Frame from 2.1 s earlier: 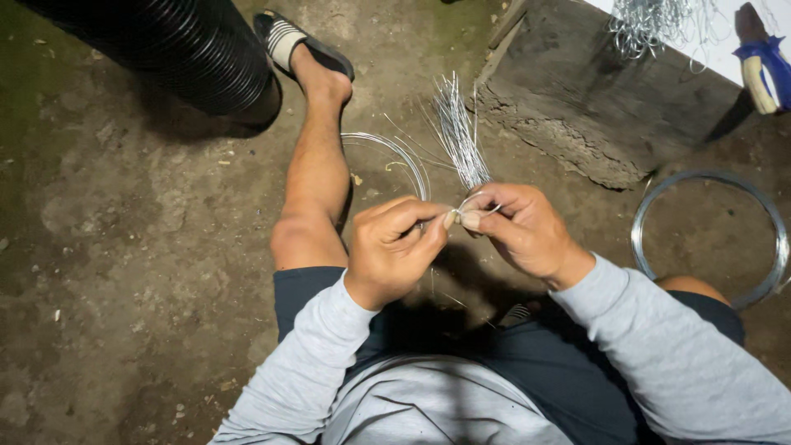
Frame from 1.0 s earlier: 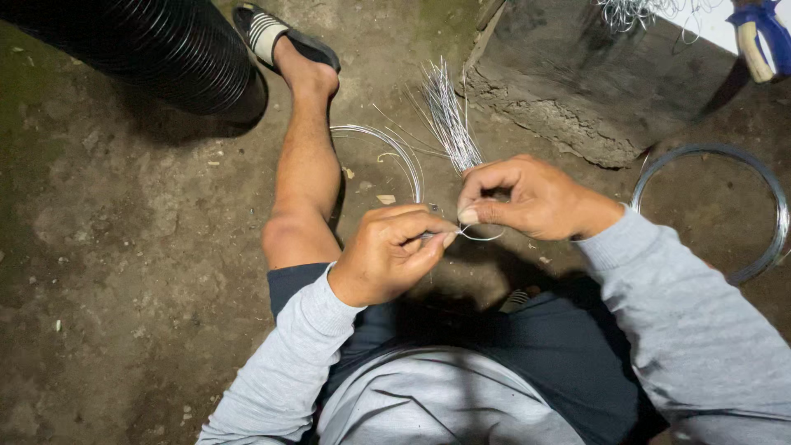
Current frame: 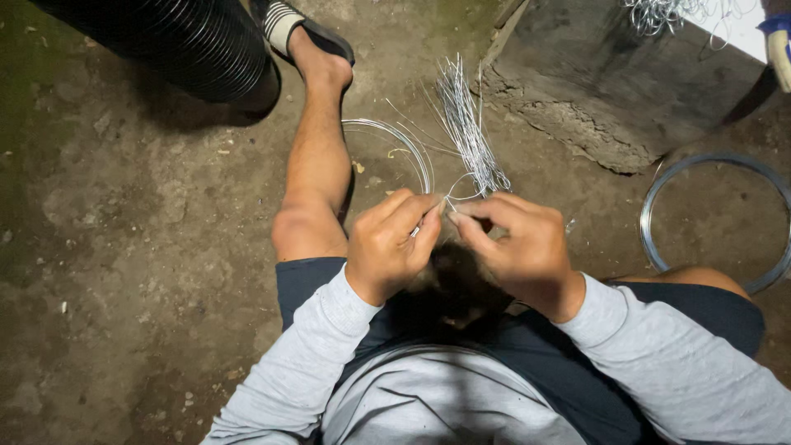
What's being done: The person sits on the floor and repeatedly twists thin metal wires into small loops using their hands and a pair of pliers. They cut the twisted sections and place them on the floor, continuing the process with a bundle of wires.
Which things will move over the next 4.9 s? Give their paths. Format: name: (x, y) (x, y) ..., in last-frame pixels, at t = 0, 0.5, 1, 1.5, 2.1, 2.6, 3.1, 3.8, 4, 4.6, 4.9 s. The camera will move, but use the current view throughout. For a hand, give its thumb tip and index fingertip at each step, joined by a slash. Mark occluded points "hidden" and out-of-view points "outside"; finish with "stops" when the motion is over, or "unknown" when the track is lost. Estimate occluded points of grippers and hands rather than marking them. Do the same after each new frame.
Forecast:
few long thin wire strands: (447, 200) (454, 225) (453, 224) (454, 230) (453, 233) (452, 235) (449, 225) (453, 235) (460, 243) stops
left hand: (436, 210)/(438, 199) (446, 234)/(447, 227) (442, 236)/(441, 227) (443, 238)/(439, 234) (438, 244)/(435, 237) (438, 246)/(437, 240) (437, 233)/(433, 230) (447, 243)/(444, 236) (452, 249)/(448, 241) stops
right hand: (460, 220)/(463, 210) (468, 223)/(472, 219) (473, 216)/(466, 227) (463, 218)/(466, 235) (469, 225)/(460, 216) (467, 235)/(464, 229) (468, 250)/(462, 213) (470, 241)/(468, 232) (470, 241)/(472, 249) (467, 243)/(471, 235) (470, 249)/(480, 241)

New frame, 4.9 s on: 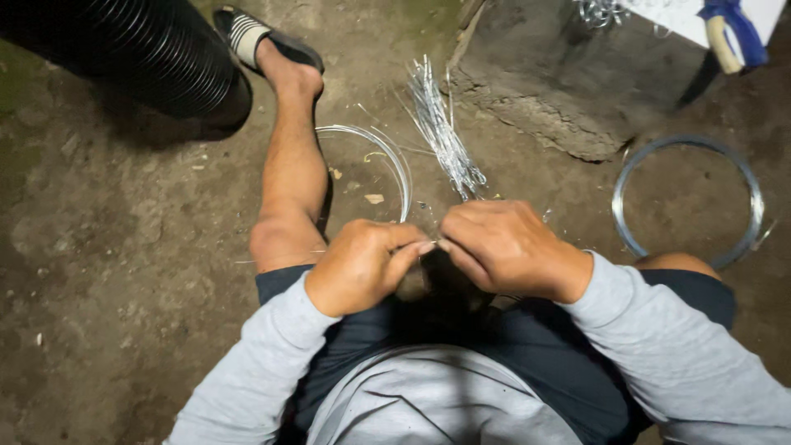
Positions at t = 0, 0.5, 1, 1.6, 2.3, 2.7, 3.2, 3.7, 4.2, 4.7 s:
pliers with blue and cream handles: (726, 17) (726, 17) (726, 17) (722, 11) (611, 93) (529, 154) (443, 215) (445, 219) (450, 218) (453, 217)
few long thin wire strands: (435, 244) (444, 173) (439, 172) (426, 145) (398, 164) (384, 174) (392, 182) (400, 182) (404, 183) (408, 186)
left hand: (427, 247)/(424, 247) (459, 227)/(439, 177) (454, 190)/(447, 158) (449, 188)/(451, 175) (393, 187)/(387, 170) (376, 194)/(375, 180) (383, 199)/(385, 190) (394, 199)/(405, 198) (391, 196)/(411, 200) (393, 197)/(410, 204)
right hand: (447, 248)/(456, 240) (453, 182)/(452, 182) (465, 178)/(448, 180) (710, 48)/(769, 17) (697, 24)/(709, 20) (526, 179)/(532, 182) (447, 240)/(441, 211) (448, 244)/(453, 225) (451, 244)/(454, 225) (456, 237)/(449, 213)

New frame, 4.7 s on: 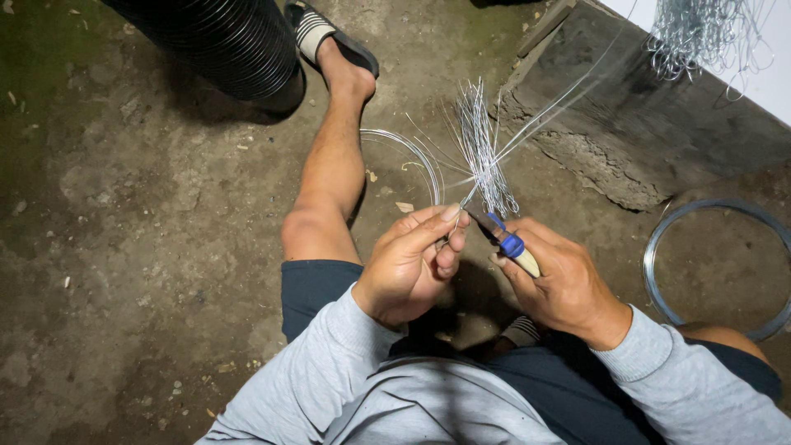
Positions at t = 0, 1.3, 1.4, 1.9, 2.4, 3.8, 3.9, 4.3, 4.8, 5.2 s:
pliers with blue and cream handles: (507, 242) (486, 241) (486, 240) (487, 242) (484, 248) (481, 246) (482, 245) (484, 242) (553, 262) outside
few long thin wire strands: (463, 204) (447, 197) (447, 195) (445, 200) (444, 203) (443, 203) (442, 204) (434, 198) (413, 193) (428, 198)
left hand: (447, 212)/(461, 221) (439, 219)/(437, 199) (438, 218)/(439, 198) (441, 214)/(444, 217) (439, 216)/(444, 219) (435, 214)/(448, 221) (436, 212)/(448, 217) (424, 212)/(427, 195) (403, 205)/(407, 187) (416, 216)/(418, 201)
right hand: (500, 262)/(498, 237) (483, 269)/(475, 238) (480, 268)/(475, 233) (482, 266)/(480, 236) (477, 275)/(473, 244) (478, 267)/(476, 243) (476, 265)/(475, 241) (486, 263)/(479, 237) (550, 286)/(541, 273) outside

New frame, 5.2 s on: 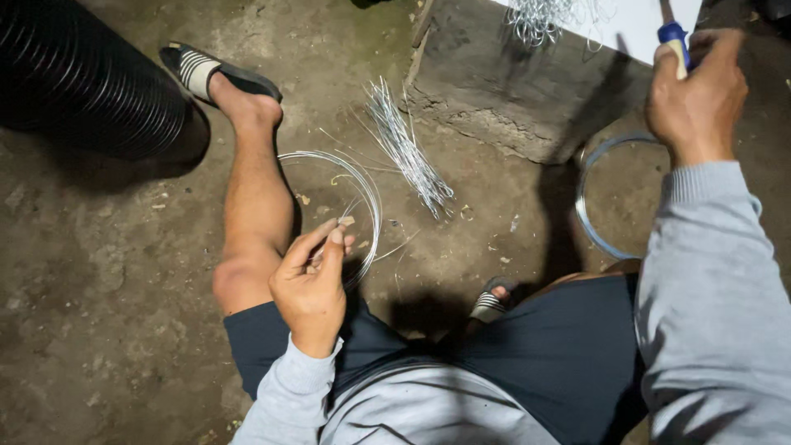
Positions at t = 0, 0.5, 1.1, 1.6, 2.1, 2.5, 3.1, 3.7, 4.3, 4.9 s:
pliers with blue and cream handles: (671, 35) (642, 42) (640, 37) stops
few long thin wire strands: (345, 215) (344, 224) (326, 219) (397, 239) (492, 223) (516, 302) (575, 167) (557, 155) (463, 182) (456, 192)
left hand: (337, 236)/(336, 221) (333, 241)/(337, 231) (321, 241)/(320, 229) (398, 266)/(405, 253) (385, 297)/(388, 295) (391, 289)/(393, 287) (447, 230)/(445, 226) (499, 171)/(493, 151) (453, 191)/(454, 175) (446, 206)/(457, 201)
right hand: (674, 63)/(698, 47) (639, 68)/(675, 44) (639, 48)/(667, 30) (392, 207)/(379, 215) (633, 72)/(623, 97) (650, 128)/(637, 131) (598, 187)/(581, 183) (584, 180)/(564, 174) (469, 204)/(461, 207) (465, 178)/(461, 178)

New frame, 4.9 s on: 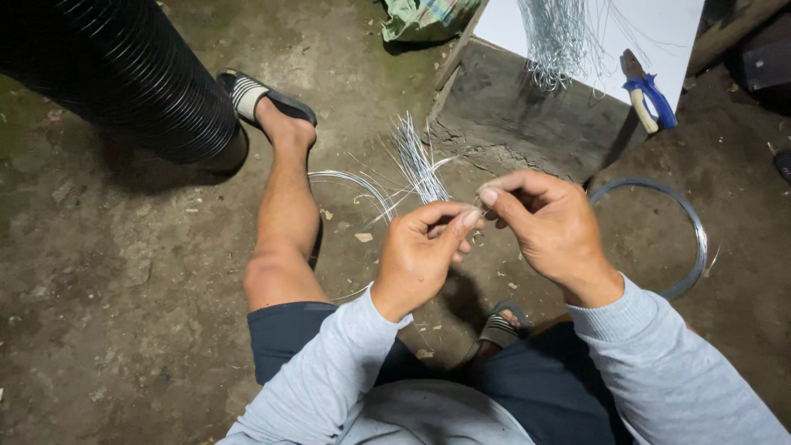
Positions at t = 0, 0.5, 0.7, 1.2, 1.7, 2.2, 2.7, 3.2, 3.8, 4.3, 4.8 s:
few long thin wire strands: (480, 208) (478, 213) (472, 216) (462, 229) (451, 223) (450, 223) (447, 231) (459, 248) (450, 228) (456, 248) (450, 247)
left hand: (470, 218)/(479, 217) (469, 234)/(469, 215) (460, 228)/(463, 213) (448, 240)/(452, 223) (441, 237)/(442, 229) (439, 235)/(439, 232) (439, 246)/(439, 235) (447, 257)/(448, 250) (439, 238)/(441, 226) (443, 259)/(448, 247) (438, 257)/(439, 247)
right hand: (488, 196)/(484, 196) (507, 185)/(496, 188) (505, 197)/(493, 200) (491, 215)/(480, 212) (481, 217)/(476, 219) (469, 231)/(469, 217) (462, 250)/(458, 238) (464, 244)/(456, 244) (462, 243)/(465, 235) (468, 240)/(460, 239) (458, 248)/(451, 253)

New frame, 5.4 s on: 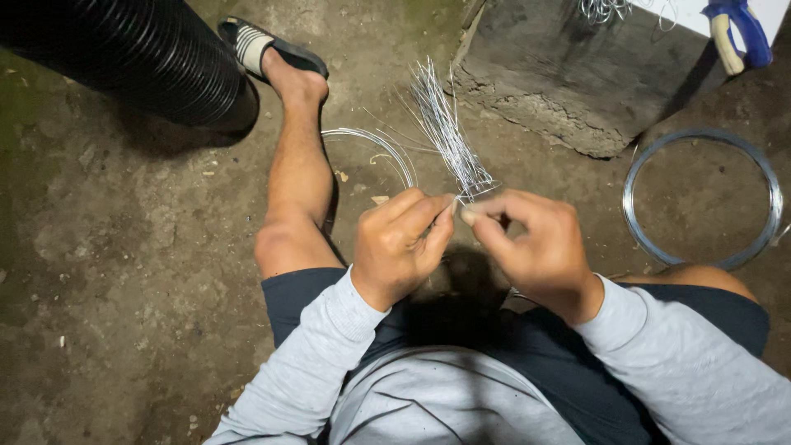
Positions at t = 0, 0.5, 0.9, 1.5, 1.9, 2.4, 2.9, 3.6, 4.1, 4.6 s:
few long thin wire strands: (460, 199) (462, 210) (475, 237) (464, 225) (466, 229) (466, 232) (462, 232) (463, 235) (473, 246) (465, 232)
left hand: (450, 209)/(451, 199) (454, 219)/(454, 212) (457, 246)/(463, 239) (452, 236)/(453, 223) (452, 237)/(460, 220) (454, 241)/(460, 245) (450, 232)/(456, 237) (454, 235)/(457, 238) (463, 250)/(458, 255) (455, 241)/(451, 236)
right hand: (475, 218)/(475, 213) (475, 221)/(487, 213) (473, 225)/(475, 229) (483, 235)/(477, 220) (482, 234)/(481, 223) (485, 240)/(480, 228) (466, 241)/(471, 221) (478, 237)/(475, 224) (479, 237)/(480, 250) (484, 234)/(475, 220)

